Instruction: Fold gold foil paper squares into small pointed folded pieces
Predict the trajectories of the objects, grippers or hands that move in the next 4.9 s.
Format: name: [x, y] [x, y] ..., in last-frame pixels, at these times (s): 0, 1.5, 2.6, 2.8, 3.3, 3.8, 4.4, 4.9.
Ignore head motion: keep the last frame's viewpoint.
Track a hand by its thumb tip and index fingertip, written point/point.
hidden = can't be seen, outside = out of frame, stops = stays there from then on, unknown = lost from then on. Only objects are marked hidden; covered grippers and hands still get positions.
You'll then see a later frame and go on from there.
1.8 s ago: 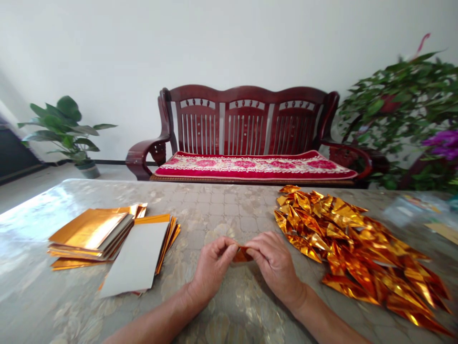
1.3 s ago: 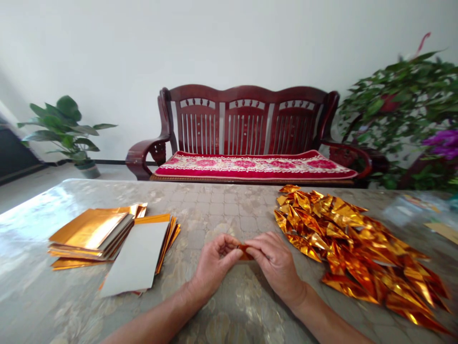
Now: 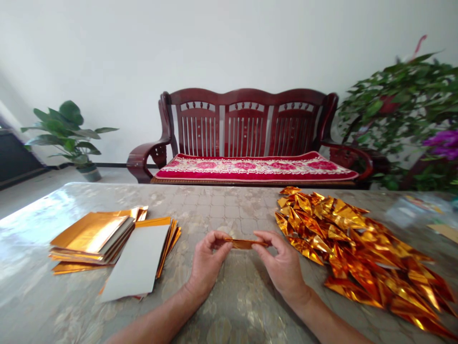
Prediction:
left hand: [231, 243]/[228, 240] [228, 246]/[233, 245] [242, 246]/[244, 252] [241, 247]/[243, 254] [230, 245]/[240, 242] [239, 251]/[240, 243] [233, 245]/[237, 241] [226, 238]/[232, 236]
right hand: [257, 242]/[254, 234] [258, 238]/[254, 235] [248, 245]/[246, 244] [250, 245]/[247, 247] [262, 232]/[262, 239] [261, 230]/[261, 237] [261, 231]/[261, 235] [249, 245]/[253, 252]

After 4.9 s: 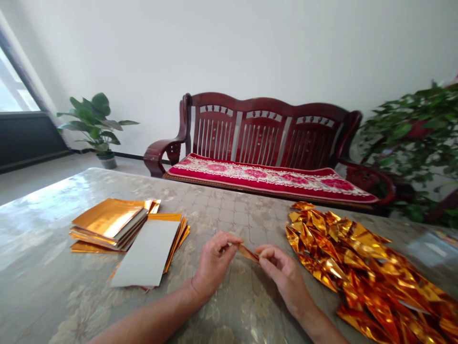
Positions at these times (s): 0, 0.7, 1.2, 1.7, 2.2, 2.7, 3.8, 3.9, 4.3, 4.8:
folded gold foil paper: [248, 253] [251, 250] [252, 252] [250, 255] [251, 256] [251, 252] [247, 243] [247, 242] [245, 242] [242, 244]
left hand: [236, 244]/[243, 244] [241, 248]/[241, 241] [240, 249]/[241, 242] [243, 255]/[242, 243] [244, 259]/[242, 240] [242, 260]/[239, 234] [240, 239]/[235, 234] [240, 239]/[234, 234] [245, 244]/[240, 233] [244, 248]/[241, 243]
right hand: [260, 256]/[262, 264] [255, 262]/[253, 247] [254, 263]/[255, 263] [255, 262]/[257, 263] [252, 263]/[254, 265] [253, 260]/[253, 261] [259, 253]/[257, 242] [259, 253]/[257, 242] [255, 256]/[254, 244] [255, 256]/[254, 244]

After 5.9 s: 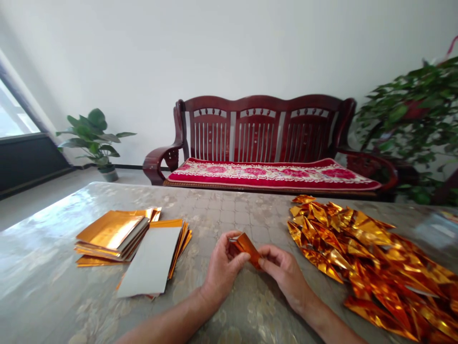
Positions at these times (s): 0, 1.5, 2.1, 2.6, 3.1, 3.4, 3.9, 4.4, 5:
folded gold foil paper: [246, 249] [255, 264] [254, 290] [250, 280] [252, 287] [254, 288] [254, 292] [252, 289] [254, 287]
left hand: [247, 253]/[239, 236] [248, 251]/[250, 246] [261, 268]/[268, 275] [256, 265]/[252, 257] [248, 261]/[247, 265] [246, 257]/[248, 264] [243, 259]/[244, 263] [245, 260]/[250, 260] [246, 259]/[248, 261]
right hand: [256, 259]/[254, 260] [260, 263]/[246, 259] [255, 264]/[252, 254] [256, 260]/[254, 256] [258, 258]/[256, 260] [258, 261]/[258, 266] [258, 263]/[257, 268] [261, 266]/[254, 264] [264, 269]/[253, 257]

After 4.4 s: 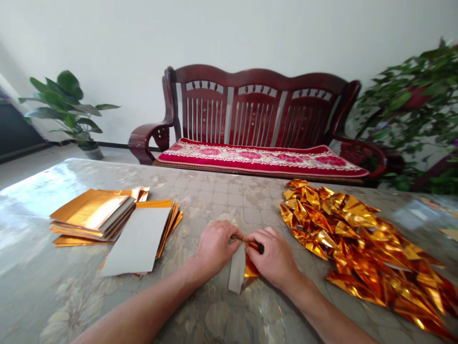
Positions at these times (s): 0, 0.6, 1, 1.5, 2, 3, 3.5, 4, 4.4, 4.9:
right hand: [252, 245]/[245, 243] [255, 248]/[244, 237] [253, 244]/[249, 241] [252, 245]/[248, 249] [248, 247]/[246, 253] [249, 249]/[248, 258] [247, 251]/[248, 259] [245, 254]/[242, 254] stops

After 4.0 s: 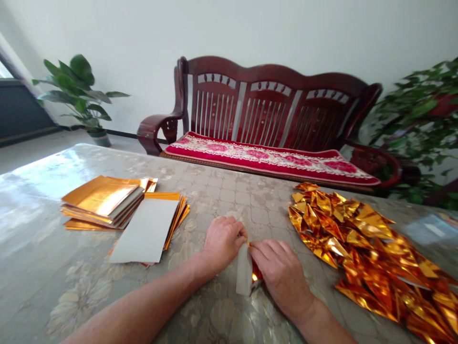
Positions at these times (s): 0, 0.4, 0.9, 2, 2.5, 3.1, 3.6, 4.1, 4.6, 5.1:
folded gold foil paper: [246, 269] [246, 268] [247, 267] [247, 268] [246, 267] [246, 269] [248, 267] [248, 267] [245, 252] [230, 245]
left hand: [243, 236]/[243, 239] [243, 236]/[243, 239] [242, 239]/[244, 237] [241, 237]/[244, 237] [242, 237]/[243, 239] [242, 236]/[247, 236] [243, 253]/[253, 235] [245, 254]/[252, 246] [242, 275]/[246, 270] [232, 275]/[236, 275]
right hand: [253, 254]/[250, 254] [253, 255]/[249, 254] [256, 253]/[249, 250] [253, 255]/[248, 257] [253, 254]/[247, 252] [251, 253]/[247, 255] [270, 264]/[253, 247] [263, 250]/[249, 245] [255, 251]/[244, 244] [244, 251]/[240, 239]

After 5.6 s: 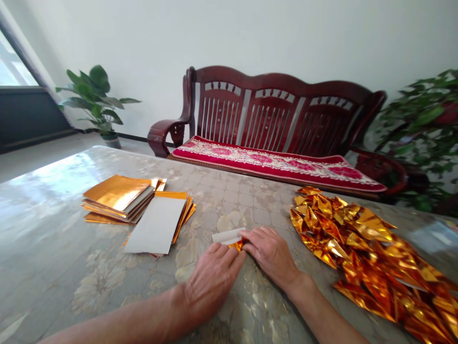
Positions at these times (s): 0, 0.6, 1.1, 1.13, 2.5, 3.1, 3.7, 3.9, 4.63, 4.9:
left hand: [236, 269]/[246, 258] [233, 264]/[241, 260] [234, 266]/[238, 267] [234, 267]/[238, 268] [234, 267]/[239, 265] [237, 272]/[240, 270] [238, 276]/[239, 274] stops

